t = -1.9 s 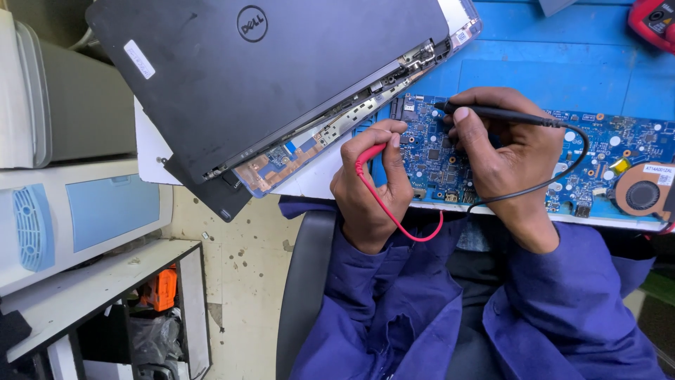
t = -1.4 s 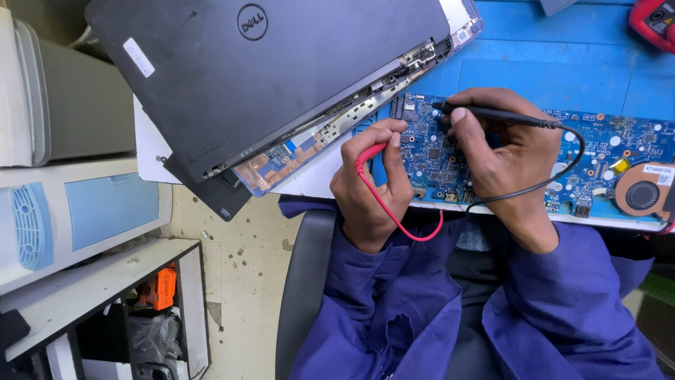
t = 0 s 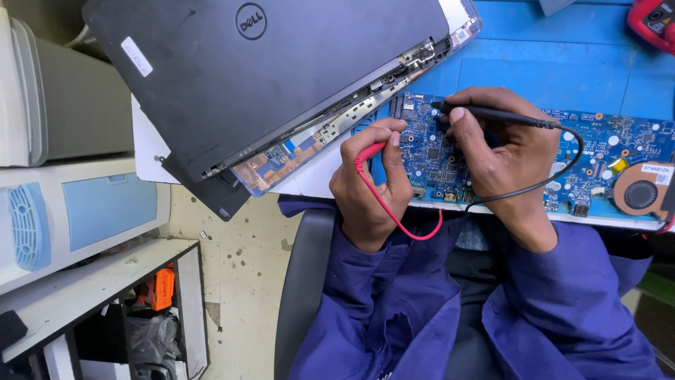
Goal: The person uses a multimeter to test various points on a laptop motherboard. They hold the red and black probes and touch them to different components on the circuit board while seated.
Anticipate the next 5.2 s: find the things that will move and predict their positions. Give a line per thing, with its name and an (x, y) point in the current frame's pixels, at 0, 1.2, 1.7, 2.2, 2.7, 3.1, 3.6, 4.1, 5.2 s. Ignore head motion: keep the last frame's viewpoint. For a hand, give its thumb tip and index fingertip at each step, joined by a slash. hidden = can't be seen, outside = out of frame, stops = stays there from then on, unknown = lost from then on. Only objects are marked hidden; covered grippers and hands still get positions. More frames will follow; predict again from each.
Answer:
black multimeter probe: (495, 114) (493, 115) (490, 123) stops
right hand: (456, 107)/(452, 98) (456, 106)/(451, 99) (451, 114)/(444, 114) (447, 117)/(441, 117) stops

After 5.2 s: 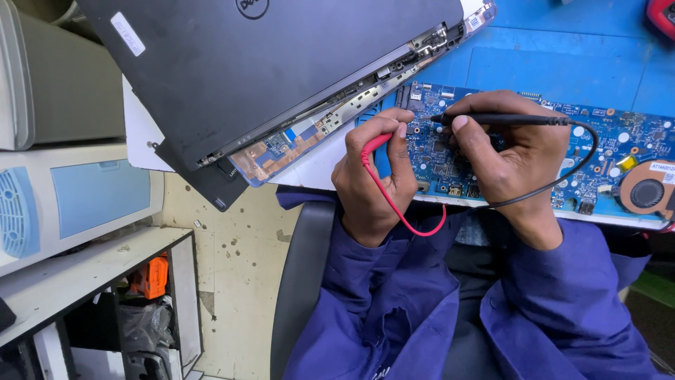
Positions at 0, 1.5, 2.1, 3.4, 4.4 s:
black multimeter probe: (499, 119) (514, 122) stops
right hand: (458, 111)/(451, 111) (478, 112)/(471, 109) stops

